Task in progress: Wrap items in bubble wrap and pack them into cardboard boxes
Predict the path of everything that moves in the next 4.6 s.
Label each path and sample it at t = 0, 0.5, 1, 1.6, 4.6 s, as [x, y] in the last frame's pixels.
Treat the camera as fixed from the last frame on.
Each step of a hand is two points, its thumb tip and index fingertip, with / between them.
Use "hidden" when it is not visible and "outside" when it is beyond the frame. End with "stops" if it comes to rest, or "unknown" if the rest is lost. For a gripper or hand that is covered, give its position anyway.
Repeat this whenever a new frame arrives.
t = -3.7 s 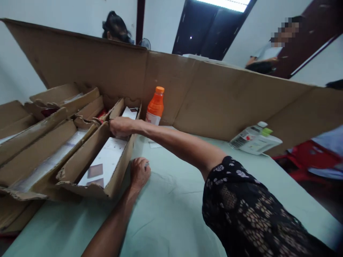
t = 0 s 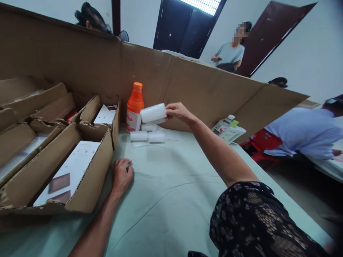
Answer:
bubble wrap piece: [21, 157] [21, 157] [109, 131] [153, 118] hidden
right hand: [162, 112]/[163, 113] [99, 117]/[99, 120] unknown

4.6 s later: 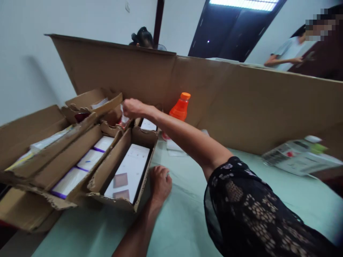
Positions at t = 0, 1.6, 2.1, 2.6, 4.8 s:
bubble wrap piece: [100, 104] [95, 105] [93, 104] [91, 93] [185, 165]
right hand: [122, 103]/[125, 108] [99, 104]/[98, 103] [102, 111]/[98, 109] [98, 93]/[96, 95] [196, 167]/[194, 168]

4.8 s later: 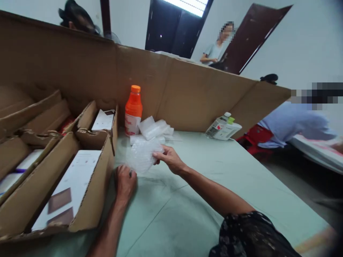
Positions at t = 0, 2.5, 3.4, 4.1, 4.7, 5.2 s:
open cardboard box with white product carton: [67, 186] [149, 186] [155, 148] [153, 148] [158, 149] [168, 147]
bubble wrap strip: hidden hidden hidden [170, 132] [212, 165] [212, 165]
left hand: [131, 170]/[134, 169] [146, 233]/[121, 218] [152, 171]/[143, 167] [152, 171]/[143, 169] [151, 173]/[143, 167] [150, 169]/[140, 161]
right hand: [150, 154]/[152, 155] [219, 202]/[211, 189] [179, 173]/[177, 158] [174, 134]/[172, 132] [218, 195]/[209, 189] [184, 168]/[182, 154]

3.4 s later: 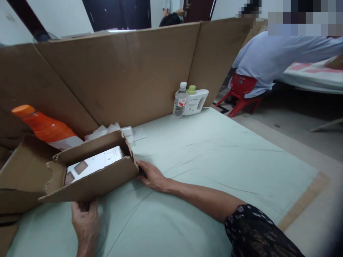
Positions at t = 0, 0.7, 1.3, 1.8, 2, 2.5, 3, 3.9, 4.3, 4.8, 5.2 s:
open cardboard box with white product carton: [90, 170] [95, 166] [95, 168] [98, 166] [96, 159] stops
bubble wrap strip: hidden [126, 132] [169, 158] [169, 158] [169, 158] [169, 158] [169, 158] [132, 227] [148, 223] [150, 215] outside
left hand: [98, 196]/[89, 194] [99, 195]/[92, 194] [95, 199]/[87, 195] [91, 197]/[81, 189] [96, 194]/[80, 185] [99, 198]/[81, 185] [96, 196]/[79, 188] outside/[84, 238] [144, 255]/[126, 230] [137, 246]/[143, 231] [99, 229]/[103, 217]
right hand: [139, 179]/[133, 164] [129, 134]/[127, 132] [170, 200]/[164, 193] [134, 177]/[132, 160] [132, 173]/[132, 156] [133, 176]/[133, 158] [132, 178]/[132, 158] outside/[136, 252] [168, 232]/[160, 221] [168, 194]/[165, 188] outside/[170, 238]

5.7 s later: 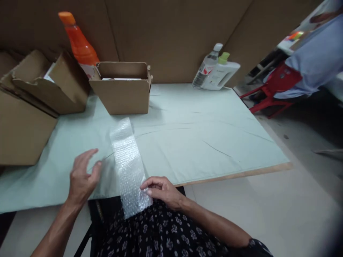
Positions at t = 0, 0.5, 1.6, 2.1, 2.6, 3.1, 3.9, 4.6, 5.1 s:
bubble wrap strip: [130, 168] [124, 149] [124, 158] [126, 161] [128, 162] [131, 174] [147, 154] [154, 75] [148, 77]
left hand: [98, 163]/[97, 149] [120, 165]/[115, 154] [120, 176]/[121, 164] [123, 175]/[119, 159] [121, 164]/[116, 154] [123, 167]/[124, 164] [146, 145]/[147, 149] [136, 126]/[140, 126] [136, 126]/[140, 126]
right hand: [145, 191]/[142, 190] [145, 176]/[142, 160] [134, 171]/[129, 167] [135, 171]/[131, 167] [131, 161]/[134, 150] [138, 174]/[135, 168] [157, 153]/[149, 150] [154, 67]/[154, 63] [151, 74]/[150, 75]

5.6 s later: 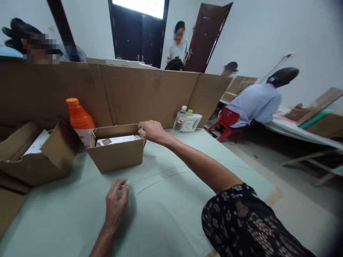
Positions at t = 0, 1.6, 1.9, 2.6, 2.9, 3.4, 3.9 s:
open cardboard box with white product carton: [117, 148] [109, 189] [130, 176] [216, 135] [215, 133] stops
bubble wrap strip: [140, 134] [145, 176] [145, 176] hidden hidden hidden hidden
left hand: [126, 185]/[126, 180] [91, 218]/[80, 203] [120, 192]/[111, 181] [161, 204]/[158, 197] [159, 208]/[158, 202] [139, 208]/[140, 199] [45, 154]/[35, 150]
right hand: [142, 131]/[141, 132] [152, 205]/[147, 157] [164, 196]/[165, 155] [216, 145]/[235, 137] [215, 142]/[228, 136] [202, 153]/[208, 147] [170, 179]/[166, 173]

